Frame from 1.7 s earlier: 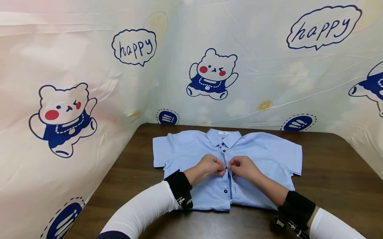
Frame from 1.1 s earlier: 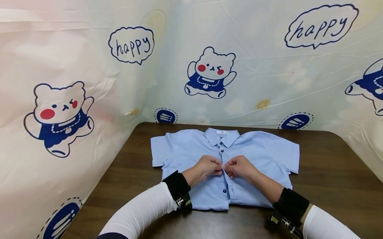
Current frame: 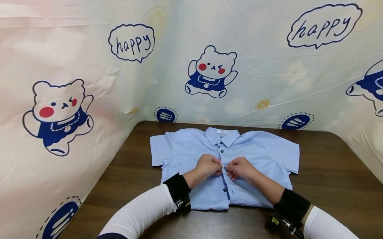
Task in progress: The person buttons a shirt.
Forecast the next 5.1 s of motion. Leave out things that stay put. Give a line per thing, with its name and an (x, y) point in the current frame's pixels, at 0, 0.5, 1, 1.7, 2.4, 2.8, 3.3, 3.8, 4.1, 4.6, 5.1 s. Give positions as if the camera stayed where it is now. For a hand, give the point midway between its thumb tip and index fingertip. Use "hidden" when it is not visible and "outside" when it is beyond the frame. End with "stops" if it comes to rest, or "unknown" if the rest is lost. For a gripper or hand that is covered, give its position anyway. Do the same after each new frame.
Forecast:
left hand: (217, 167) (214, 170) (187, 189) (187, 182) (216, 186) (215, 182) (219, 183) (219, 181) (220, 178) (218, 179) (217, 180)
right hand: (220, 170) (222, 173) (242, 188) (240, 181) (226, 190) (225, 186) (222, 182) stops

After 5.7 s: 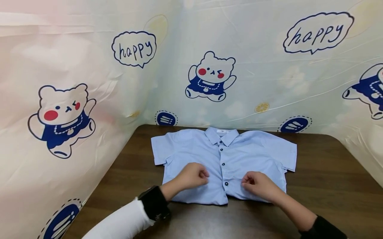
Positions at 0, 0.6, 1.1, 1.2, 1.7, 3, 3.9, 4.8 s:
light blue button-up shirt: (224, 165) (224, 166) (223, 166) (224, 166) (225, 174) (229, 183) (227, 183) (225, 175)
left hand: (201, 181) (158, 195) (163, 197) (162, 198) (156, 200) (171, 152) (212, 149) (213, 145)
right hand: (237, 187) (275, 198) (274, 199) (275, 197) (284, 195) (255, 153) (222, 160) (222, 147)

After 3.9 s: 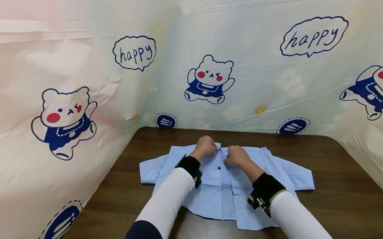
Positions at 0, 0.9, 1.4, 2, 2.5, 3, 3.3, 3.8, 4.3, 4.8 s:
light blue button-up shirt: (226, 184) (224, 176) stops
left hand: (211, 150) (213, 146) (216, 147) (215, 149) (216, 149) (215, 149) (216, 150) (215, 152) (214, 171) (216, 172)
right hand: (221, 161) (221, 149) (217, 146) (216, 151) (216, 153) (218, 151) (219, 151) (221, 154) (221, 175) (223, 170)

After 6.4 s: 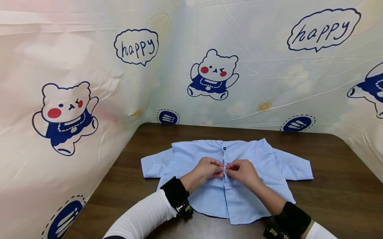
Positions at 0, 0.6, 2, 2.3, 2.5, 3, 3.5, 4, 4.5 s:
light blue button-up shirt: (227, 178) (227, 178) (226, 179) (226, 179) (226, 179) (225, 160) (226, 151) (228, 169) (227, 172)
right hand: (221, 171) (220, 171) (230, 168) unknown

